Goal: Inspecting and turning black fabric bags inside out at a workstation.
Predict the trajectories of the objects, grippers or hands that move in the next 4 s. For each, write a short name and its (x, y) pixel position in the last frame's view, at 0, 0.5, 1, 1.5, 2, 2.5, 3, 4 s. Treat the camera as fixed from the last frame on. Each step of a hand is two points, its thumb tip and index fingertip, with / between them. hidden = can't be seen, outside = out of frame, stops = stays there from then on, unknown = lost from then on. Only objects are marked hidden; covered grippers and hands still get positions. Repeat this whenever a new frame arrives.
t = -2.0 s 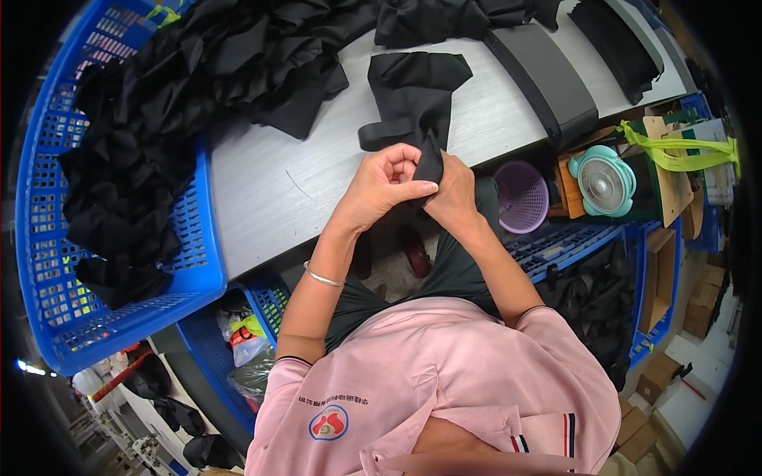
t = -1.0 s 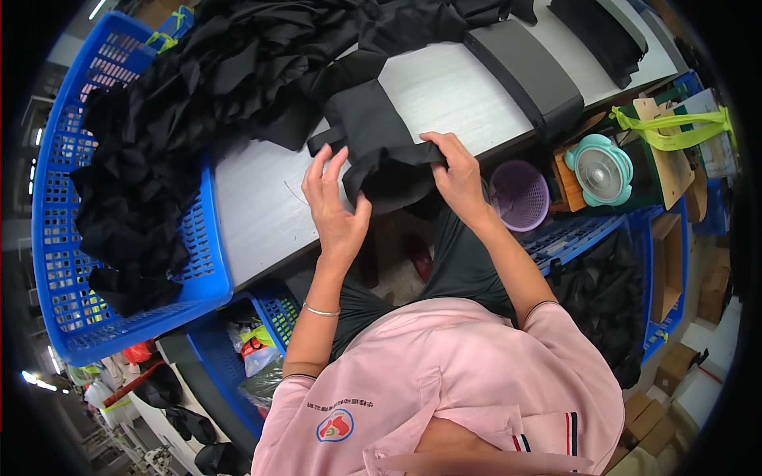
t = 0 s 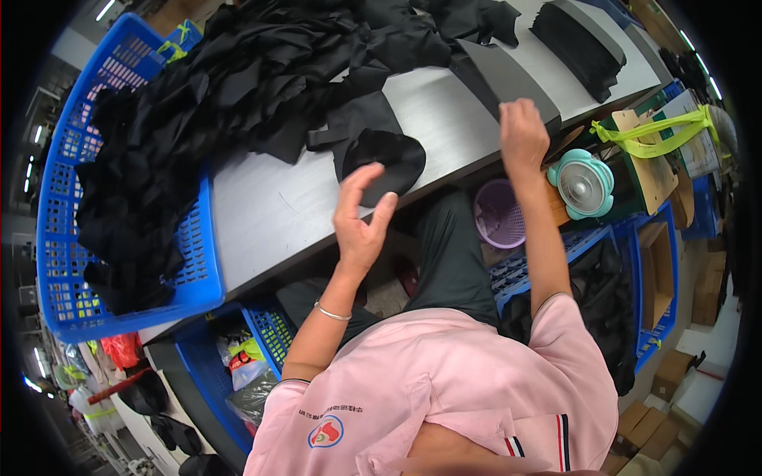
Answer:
black fabric bag: (369, 140) (369, 140) (369, 140) (363, 141) (394, 193) (402, 182) (395, 187) (389, 163)
dark grey insert panel: (510, 81) (414, 254) (391, 260) (401, 242) (408, 247) (416, 253) (414, 257) hidden
left hand: (392, 197)/(377, 170) (392, 263)/(439, 226) (405, 262)/(414, 242) (331, 195)/(331, 168) (379, 262)/(375, 226) (381, 249)/(370, 212) (399, 253)/(392, 221) (361, 238)/(368, 228)
right hand: (502, 108)/(509, 114) (433, 281)/(431, 287) (420, 290)/(418, 260) (423, 258)/(416, 233) (407, 217)/(401, 203) (430, 198)/(415, 182) (424, 194)/(404, 187) (390, 229)/(383, 211)

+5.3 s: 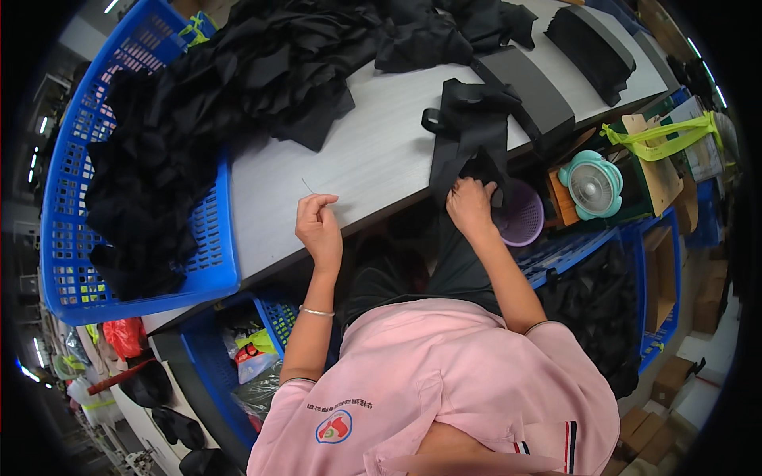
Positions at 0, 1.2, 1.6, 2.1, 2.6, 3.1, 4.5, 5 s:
black fabric bag: (472, 143) (415, 225) (418, 230) (404, 233) (406, 222) (404, 233) (496, 238) (581, 385)
left hand: (327, 207)/(337, 196) (377, 216)/(391, 211) (390, 222)/(397, 212) (385, 232)/(386, 220) (388, 229)/(390, 219) (383, 233)/(402, 235) (444, 251)/(444, 223) (422, 271)/(426, 253)
right hand: (445, 190)/(451, 192) (445, 217)/(440, 209) (440, 209)/(447, 215) (429, 211)/(424, 210) (433, 211)/(432, 216) (424, 222)/(414, 220) (516, 273)/(522, 261) (553, 397)/(551, 395)

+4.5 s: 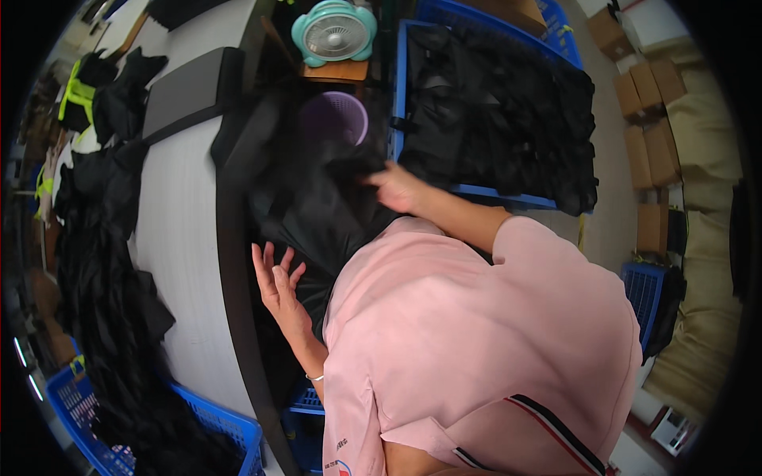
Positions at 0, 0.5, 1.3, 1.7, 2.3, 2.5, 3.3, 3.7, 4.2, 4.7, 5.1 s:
black fabric bag: (312, 184) (552, 135) hidden hidden hidden hidden hidden hidden hidden hidden hidden
black fabric bag: (125, 187) (125, 187) (125, 187) (117, 189) (186, 287) (182, 289) (208, 303) (248, 268) (243, 231) (216, 254) (235, 308)
left hand: (275, 270)/(259, 248) (301, 284)/(291, 269) outside (231, 442)/(219, 429) (238, 288)/(193, 290) (228, 295)/(202, 289) (284, 278)/(258, 265) (231, 293)/(210, 305) (213, 288)/(193, 302) (208, 290)/(207, 281) (177, 303)/(180, 299)
right hand: (359, 178)/(356, 160) (546, 172)/(544, 171) (213, 184)/(197, 186) (148, 198)/(131, 191) (184, 247)/(185, 237) (191, 247)/(181, 235) (203, 271)/(197, 272) (189, 267)/(183, 265) (178, 255)/(170, 248) (188, 258)/(181, 250) (276, 323)/(271, 323)

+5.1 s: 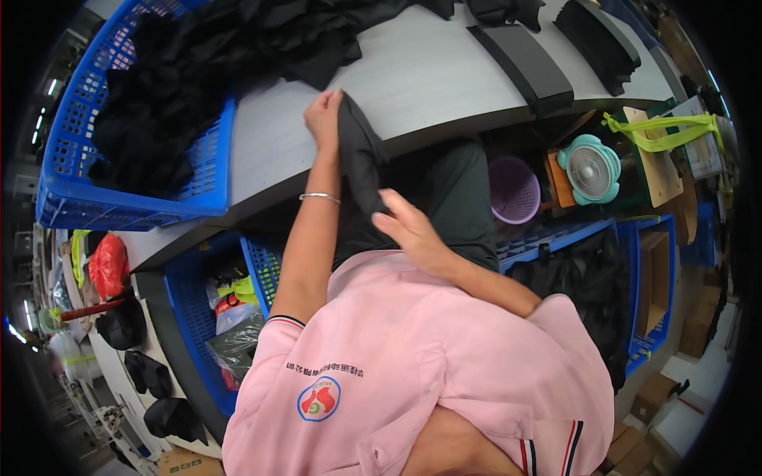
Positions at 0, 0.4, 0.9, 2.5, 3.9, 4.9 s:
black fabric bag: (361, 155) (416, 193) (437, 214) (377, 175) (371, 116) (372, 101)
left hand: (344, 91)/(344, 93) (414, 145)/(416, 146) (399, 149)/(412, 155) (386, 206)/(385, 183) (339, 142)/(341, 135) (343, 129)/(335, 106)
right hand: (387, 205)/(378, 199) (426, 164)/(438, 145) (447, 167)/(436, 162) (456, 119)/(450, 108) (412, 151)/(403, 137) (412, 113)/(416, 110)

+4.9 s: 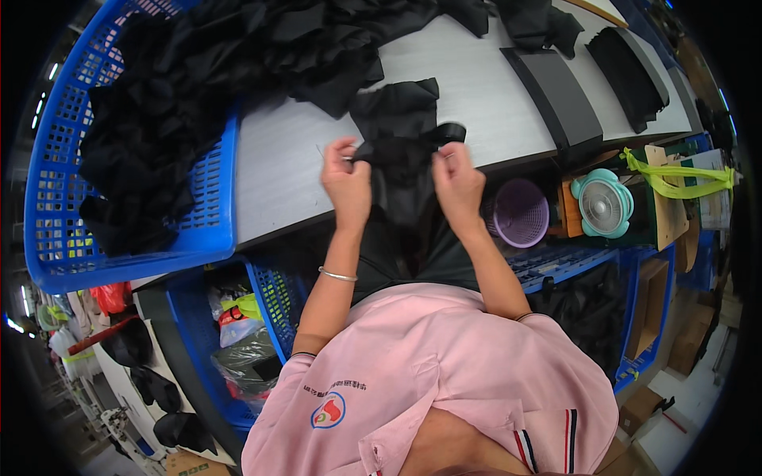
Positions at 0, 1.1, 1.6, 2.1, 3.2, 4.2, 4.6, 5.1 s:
black fabric bag: (399, 149) (414, 132) (421, 120) (418, 112) (417, 118) (417, 118) (427, 108) (459, 138)
dark grey insert panel: (560, 98) (560, 98) (560, 98) (560, 98) (481, 201) (468, 206) (461, 211) (460, 212)
left hand: (360, 163)/(352, 138) (402, 173)/(363, 150) (405, 166)/(372, 142) (398, 161)/(356, 132) (467, 211)/(485, 222) (444, 216)/(424, 183) (413, 170)/(429, 132) (424, 216)/(453, 184)
right hand: (438, 153)/(443, 152) (441, 164)/(454, 165) (439, 155)/(450, 164) (440, 162)/(446, 166) (484, 246)/(485, 230) (487, 260)/(486, 235) (473, 238)/(480, 203) (454, 190)/(451, 177)

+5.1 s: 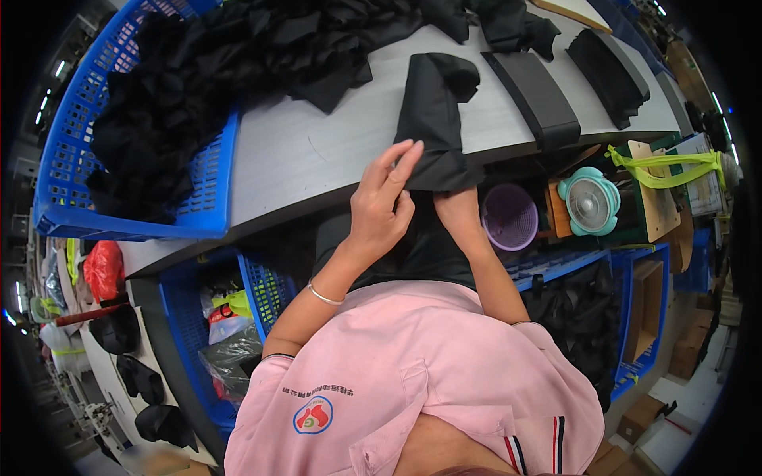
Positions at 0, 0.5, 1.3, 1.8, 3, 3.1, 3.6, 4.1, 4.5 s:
black fabric bag: (436, 125) (437, 119) (432, 134) (451, 124) (427, 129) (416, 133) (434, 145) (409, 199) (418, 205)
left hand: (404, 194)/(427, 158) (408, 185)/(409, 142) (424, 194)/(431, 153) (404, 190)/(407, 152) (395, 190)/(375, 176) (389, 183)/(363, 159) (351, 186)/(350, 172) (372, 187)/(388, 181) (400, 197)/(402, 189)
right hand: (435, 178)/(432, 165) (455, 154)/(446, 143) (459, 157)/(436, 148) (453, 154)/(442, 140) (399, 176)/(407, 171) (395, 190)/(401, 184) (423, 209)/(426, 205) (459, 186)/(455, 180) (443, 182)/(437, 186)

